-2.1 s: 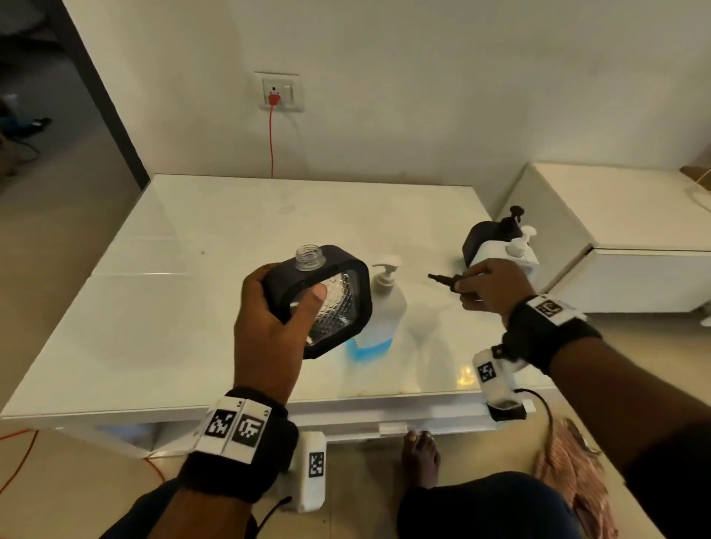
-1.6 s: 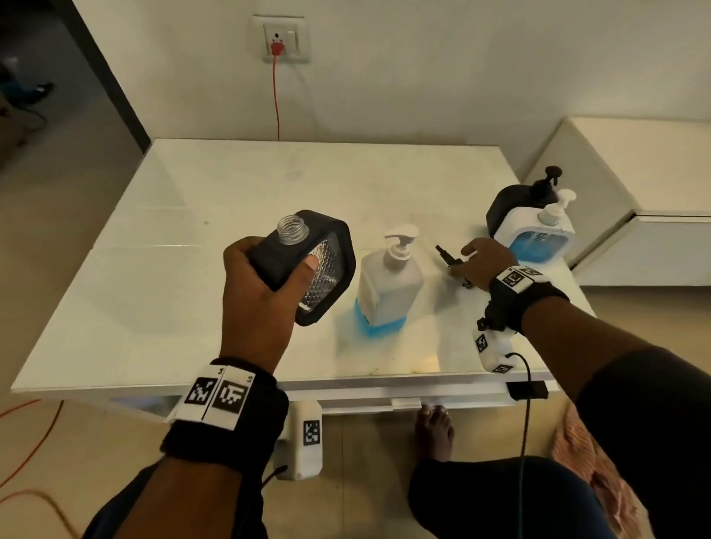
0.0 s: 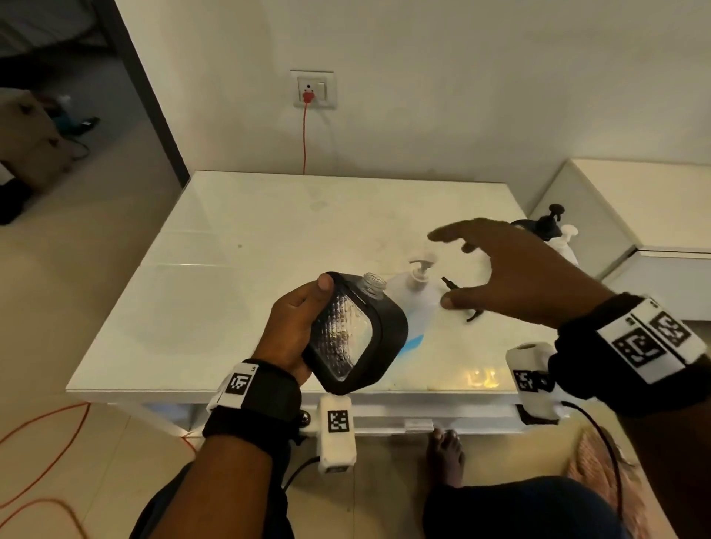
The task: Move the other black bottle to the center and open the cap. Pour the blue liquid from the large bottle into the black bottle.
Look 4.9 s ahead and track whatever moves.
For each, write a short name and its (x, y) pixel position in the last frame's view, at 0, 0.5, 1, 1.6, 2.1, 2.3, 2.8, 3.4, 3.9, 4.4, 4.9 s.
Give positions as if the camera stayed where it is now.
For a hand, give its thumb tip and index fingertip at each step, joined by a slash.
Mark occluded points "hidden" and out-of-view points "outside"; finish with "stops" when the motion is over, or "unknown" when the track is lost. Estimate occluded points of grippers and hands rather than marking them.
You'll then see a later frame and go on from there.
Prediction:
black square bottle with clear textured window: (355, 332) (374, 345) (352, 308) (342, 318) (360, 315) (357, 315) (366, 311) (370, 311) stops
large translucent pump bottle of blue liquid: (416, 307) (416, 307) (416, 307) (416, 307) (411, 305) (407, 306) (412, 295) (409, 297) (407, 293) (409, 294) (409, 298)
left hand: (333, 276)/(348, 283) (363, 289)/(363, 287) (293, 282)/(343, 279) (294, 296)/(334, 294) (324, 289)/(351, 299) (318, 290)/(345, 299) (320, 287)/(340, 295) (323, 288)/(341, 295) stops
right hand: (438, 301)/(428, 237) (408, 376)/(356, 275) (373, 341)/(338, 247) (429, 317)/(412, 258) (403, 314)/(395, 273) (412, 319)/(396, 281) (393, 207)/(396, 261) (383, 238)/(390, 257) (374, 227)/(390, 259) (384, 243)/(393, 267) (394, 248)/(396, 268)

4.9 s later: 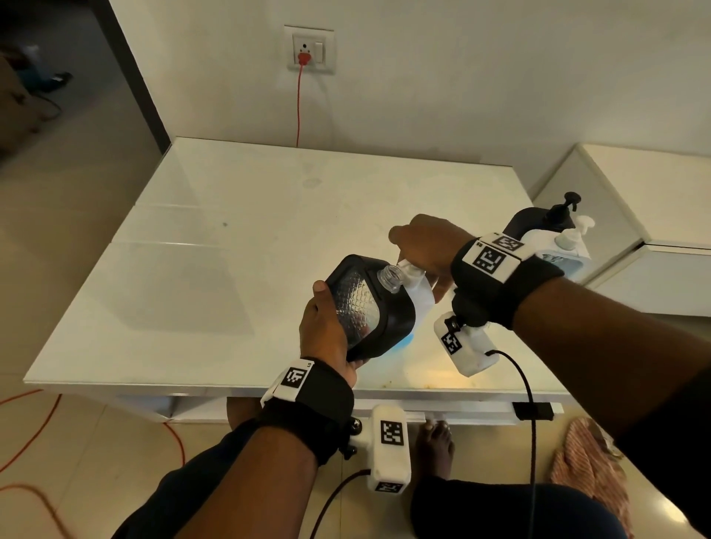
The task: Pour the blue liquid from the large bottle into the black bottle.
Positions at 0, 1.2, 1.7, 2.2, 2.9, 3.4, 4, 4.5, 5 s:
right hand: (398, 235)/(398, 257) (377, 225)/(398, 259) (376, 225)/(400, 260) (379, 227)/(397, 253) (379, 228)/(400, 254) (367, 223)/(399, 256) (372, 230)/(402, 258) (371, 229)/(403, 256) (366, 236)/(405, 264)

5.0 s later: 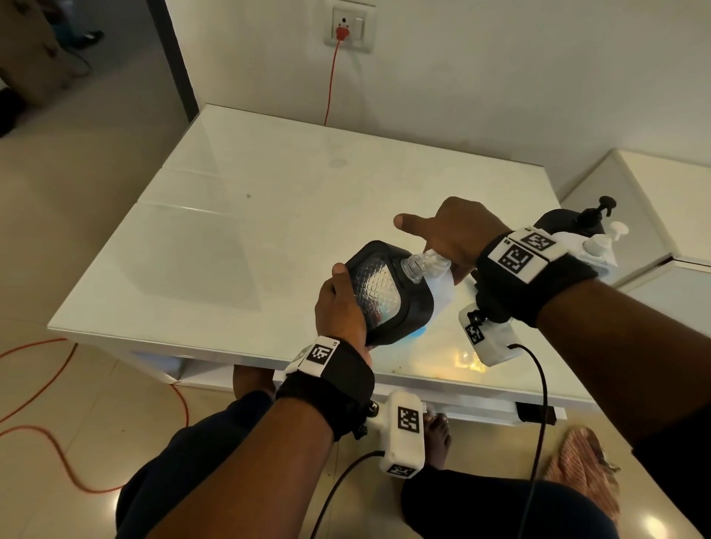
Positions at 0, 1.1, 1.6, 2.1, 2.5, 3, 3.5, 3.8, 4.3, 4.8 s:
right hand: (393, 220)/(429, 252) (402, 213)/(430, 249) (406, 217)/(435, 244) (403, 213)/(429, 246) (398, 213)/(430, 248) (394, 210)/(431, 252) (405, 206)/(430, 248) (403, 199)/(429, 252) (403, 207)/(431, 247) (403, 212)/(432, 247)

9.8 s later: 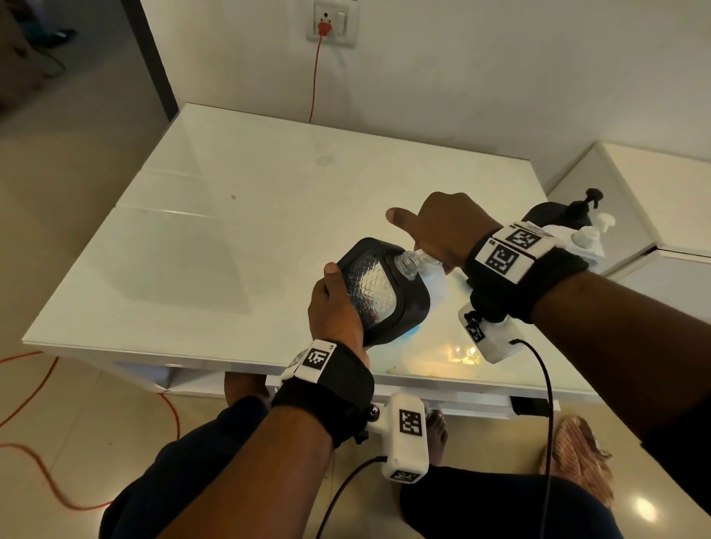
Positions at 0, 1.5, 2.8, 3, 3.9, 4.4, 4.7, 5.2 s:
right hand: (387, 210)/(424, 248) (405, 213)/(426, 236) (386, 214)/(423, 247) (393, 216)/(426, 236) (388, 211)/(423, 243) stops

